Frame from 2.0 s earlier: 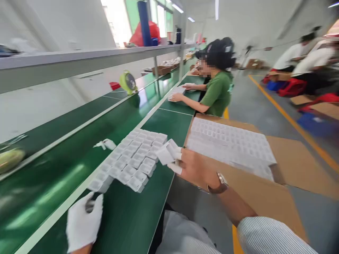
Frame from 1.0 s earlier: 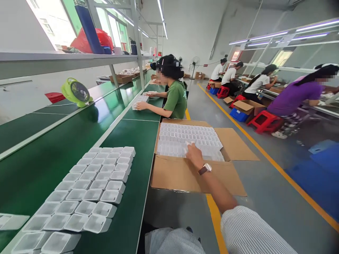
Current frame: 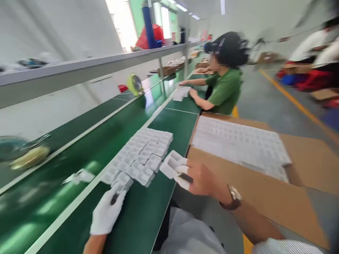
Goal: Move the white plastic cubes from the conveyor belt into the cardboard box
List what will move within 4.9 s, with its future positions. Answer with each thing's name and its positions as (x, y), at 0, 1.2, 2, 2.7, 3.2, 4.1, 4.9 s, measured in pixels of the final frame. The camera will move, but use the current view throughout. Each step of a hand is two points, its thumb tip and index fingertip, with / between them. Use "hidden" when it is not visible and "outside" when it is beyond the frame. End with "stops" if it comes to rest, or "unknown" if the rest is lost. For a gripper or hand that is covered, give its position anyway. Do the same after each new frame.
small bunch of white plastic cubes: (122, 183) (111, 186) (112, 187) (112, 187) (112, 187) hidden hidden
small bunch of white plastic cubes: (174, 165) (129, 190) (122, 190) stops
large batch of white plastic cubes: (142, 154) (142, 154) (142, 154) (142, 154) (142, 154) (138, 163) (140, 164)
left hand: (122, 194)/(120, 188) (95, 179)/(98, 170) (86, 181)/(99, 172) (69, 221)/(67, 220) (117, 197)/(113, 200) (100, 175)/(102, 170) (97, 179)/(101, 170)
right hand: (176, 178)/(175, 175) (140, 199)/(137, 205) (134, 204)/(138, 212) (145, 211)/(143, 217) (146, 208)/(136, 200) unknown

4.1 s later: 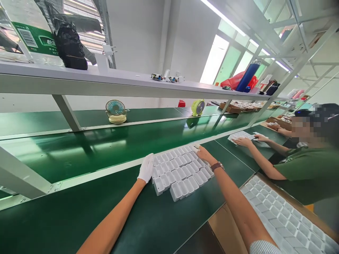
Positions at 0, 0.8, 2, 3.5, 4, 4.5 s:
left hand: (153, 157)/(154, 154) (151, 158)/(152, 153) (183, 215)/(177, 216) (182, 218)/(180, 215) (180, 214)/(175, 216) (161, 198)/(160, 199)

